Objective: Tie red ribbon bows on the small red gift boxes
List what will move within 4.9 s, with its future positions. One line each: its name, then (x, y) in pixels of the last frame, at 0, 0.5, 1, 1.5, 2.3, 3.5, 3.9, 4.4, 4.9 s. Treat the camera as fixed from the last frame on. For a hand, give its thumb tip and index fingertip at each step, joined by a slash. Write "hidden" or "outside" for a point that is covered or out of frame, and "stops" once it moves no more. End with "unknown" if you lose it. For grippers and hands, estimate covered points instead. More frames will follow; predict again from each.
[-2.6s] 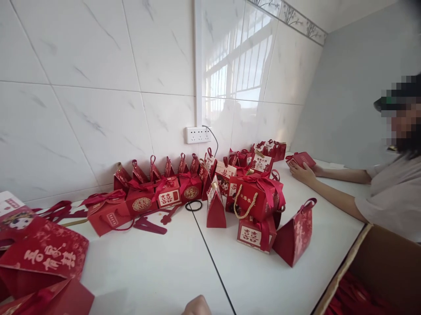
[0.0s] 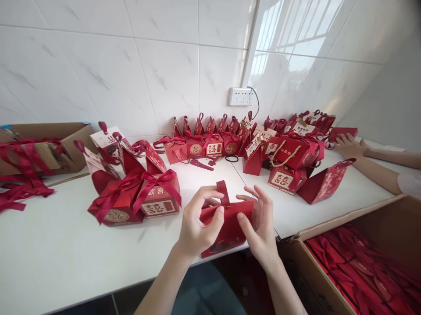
red tapered gift box with clear window: (225, 227) (242, 210) (238, 229) (249, 240) (251, 224) (262, 243) (279, 251) outside hidden
left hand: (221, 206)/(224, 195) (225, 250)/(207, 209) (233, 255)/(203, 207) (247, 273)/(219, 218) unknown
right hand: (241, 214)/(249, 191) (263, 216)/(258, 208) (264, 228)/(246, 216) (256, 237)/(244, 233) (295, 247)/(288, 232) (308, 262)/(302, 249) (342, 254)/(342, 284) outside unknown

